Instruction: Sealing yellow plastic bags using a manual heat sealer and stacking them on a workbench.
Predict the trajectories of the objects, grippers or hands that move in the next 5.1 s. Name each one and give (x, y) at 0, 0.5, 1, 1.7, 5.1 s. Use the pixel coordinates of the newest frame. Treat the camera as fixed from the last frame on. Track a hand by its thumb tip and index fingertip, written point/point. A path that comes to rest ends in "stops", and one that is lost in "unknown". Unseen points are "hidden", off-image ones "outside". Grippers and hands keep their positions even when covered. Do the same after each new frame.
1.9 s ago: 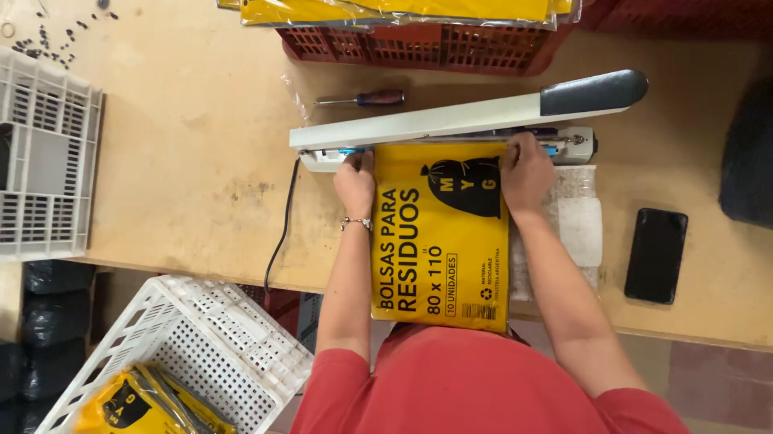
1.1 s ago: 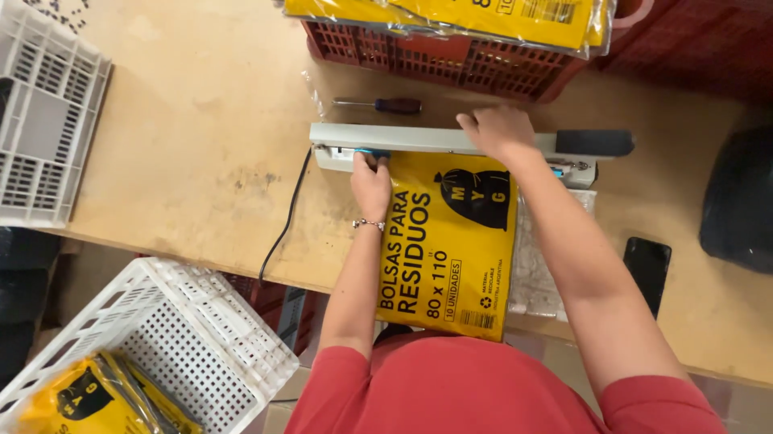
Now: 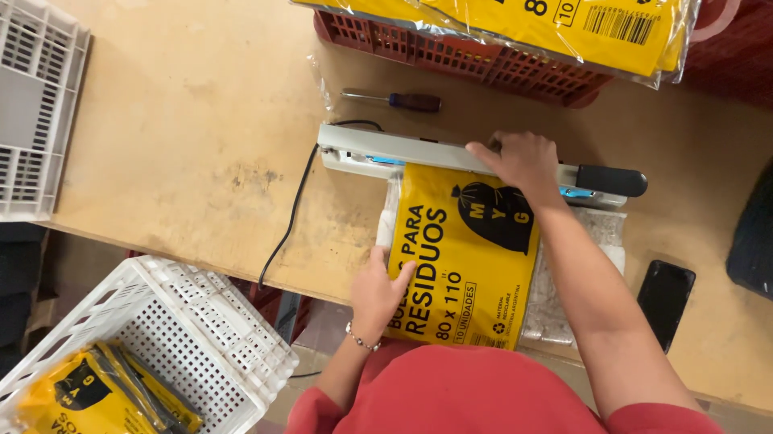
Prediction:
heat sealer with hinged arm: (477, 159) (477, 158) (478, 157) (506, 161) (531, 132)
yellow pack of trash bags: (463, 259) (461, 255) (464, 259) (470, 285) hidden
yellow pack of trash bags: (75, 400) (75, 400) (75, 400) (75, 400) (165, 364)
left hand: (421, 263)/(393, 256) (415, 268)/(388, 272) (415, 268)/(388, 271) (431, 220)/(413, 214) (147, 383)/(135, 398)
right hand: (469, 145)/(496, 153) (466, 145)/(494, 151) (465, 142)/(493, 151) (505, 137)/(497, 131) unknown

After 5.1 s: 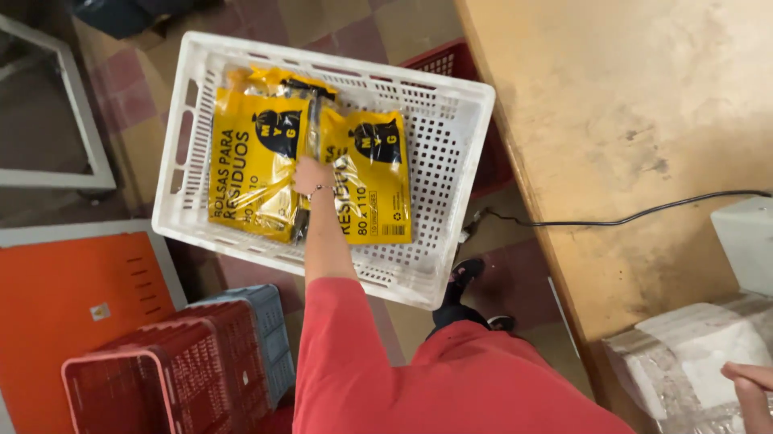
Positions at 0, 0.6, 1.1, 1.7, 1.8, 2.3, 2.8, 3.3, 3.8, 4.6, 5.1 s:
heat sealer with hinged arm: (749, 241) (749, 241) (749, 241) (749, 241) (749, 241) (749, 241) (749, 241) (749, 241) (749, 241) (705, 309) (723, 319)
yellow pack of trash bags: (366, 176) outside outside outside outside outside outside outside outside outside outside
left hand: (328, 166)/(310, 166) (499, 297)/(489, 285) (747, 380)/(731, 365) outside outside outside (768, 321)/(760, 302) outside outside outside/(772, 321) (772, 363)/(731, 337)

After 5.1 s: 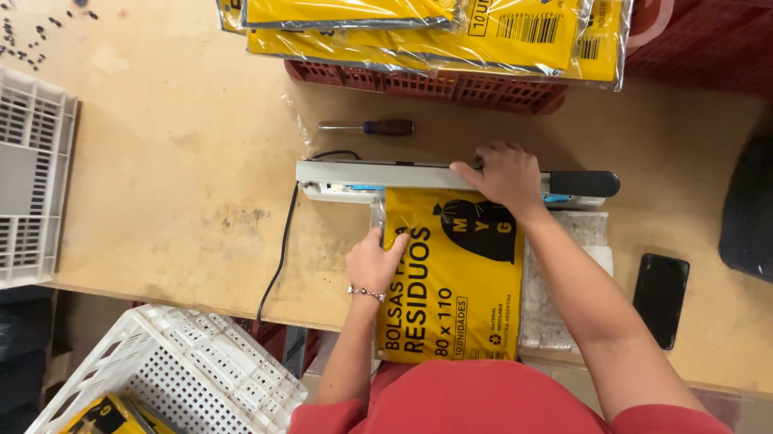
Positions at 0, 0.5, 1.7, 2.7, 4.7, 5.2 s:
heat sealer with hinged arm: (457, 177) (458, 179) (473, 171) (500, 159) stops
yellow pack of trash bags: (451, 274) (452, 275) (453, 286) (530, 337) hidden hidden
yellow pack of trash bags: (103, 420) (103, 420) (103, 420) hidden outside (213, 380)
left hand: (408, 237)/(387, 247) (410, 237)/(387, 248) (404, 250)/(388, 251) (455, 351)/(441, 337) outside (189, 396)/(161, 406)
right hand: (453, 165)/(480, 163) (454, 165)/(480, 165) (472, 147)/(475, 146) (687, 341)/(694, 291) unknown

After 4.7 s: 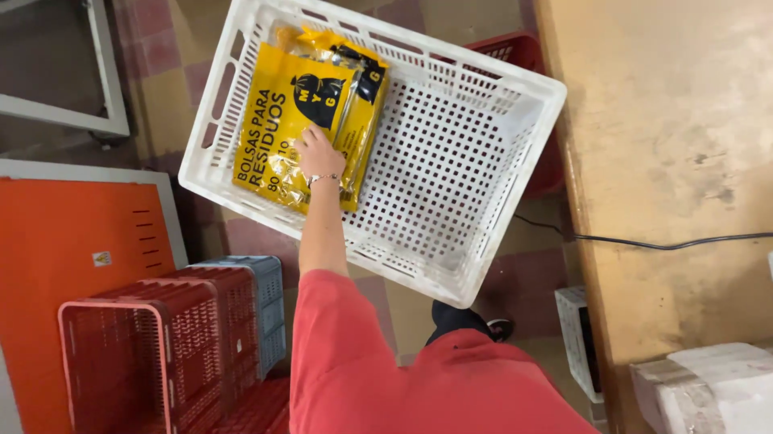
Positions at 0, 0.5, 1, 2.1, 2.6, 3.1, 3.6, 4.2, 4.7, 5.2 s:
yellow pack of trash bags: (294, 127) (426, 186) (442, 199) outside outside outside outside outside outside outside
left hand: (324, 151)/(311, 130) (417, 176)/(391, 148) (410, 162)/(396, 162) outside outside outside outside outside outside outside

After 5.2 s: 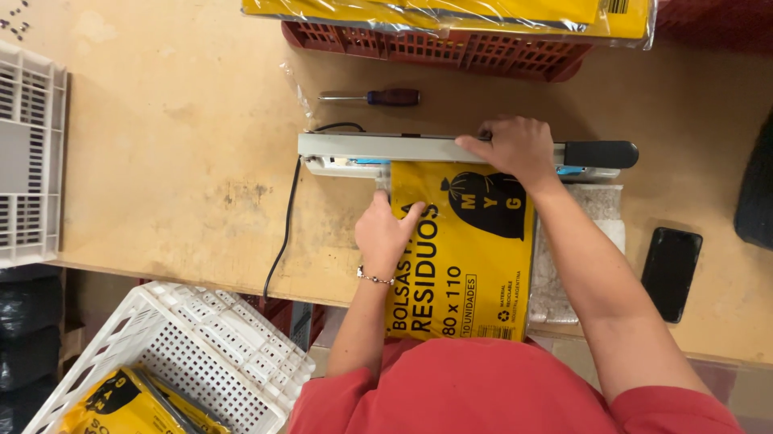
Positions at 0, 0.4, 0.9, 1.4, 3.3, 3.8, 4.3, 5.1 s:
heat sealer with hinged arm: (465, 149) (464, 143) (462, 118) (472, 90) stops
yellow pack of trash bags: (460, 251) (463, 262) (463, 284) (483, 344) hidden hidden hidden hidden
yellow pack of trash bags: (118, 409) (118, 409) (118, 409) (118, 409) (146, 424) (222, 339) (187, 362) (448, 278)
left hand: (425, 205)/(389, 204) (428, 207)/(388, 202) (418, 211)/(394, 210) (408, 272)/(395, 279) (156, 427)/(153, 430) (186, 366)/(177, 387) (144, 382)/(149, 405) (387, 266)/(378, 252)
right hand: (458, 144)/(485, 141) (458, 144)/(485, 141) (476, 128)/(483, 122) (468, 222)/(467, 194) unknown

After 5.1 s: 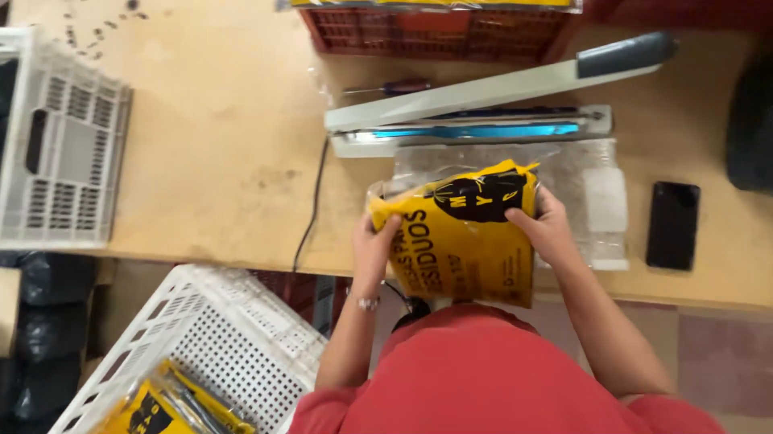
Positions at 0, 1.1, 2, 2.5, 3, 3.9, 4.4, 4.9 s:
heat sealer with hinged arm: (495, 92) (495, 92) (495, 92) (495, 92) (495, 92) (473, 141) (471, 148) (472, 150)
yellow pack of trash bags: (459, 235) (488, 210) (478, 202) (478, 195) (476, 194) (465, 187) stops
left hand: (404, 217)/(395, 210) (524, 227)/(522, 181) (400, 145)/(397, 149) (403, 140)/(406, 134) (398, 141)/(392, 140) (425, 174)/(398, 172) (417, 183)/(402, 188) (419, 181)/(403, 184)
right hand: (505, 210)/(511, 195) (534, 146)/(538, 141) (544, 134)/(534, 132) (541, 122)/(527, 120) (538, 121)/(523, 114) (465, 98)/(493, 106) stops

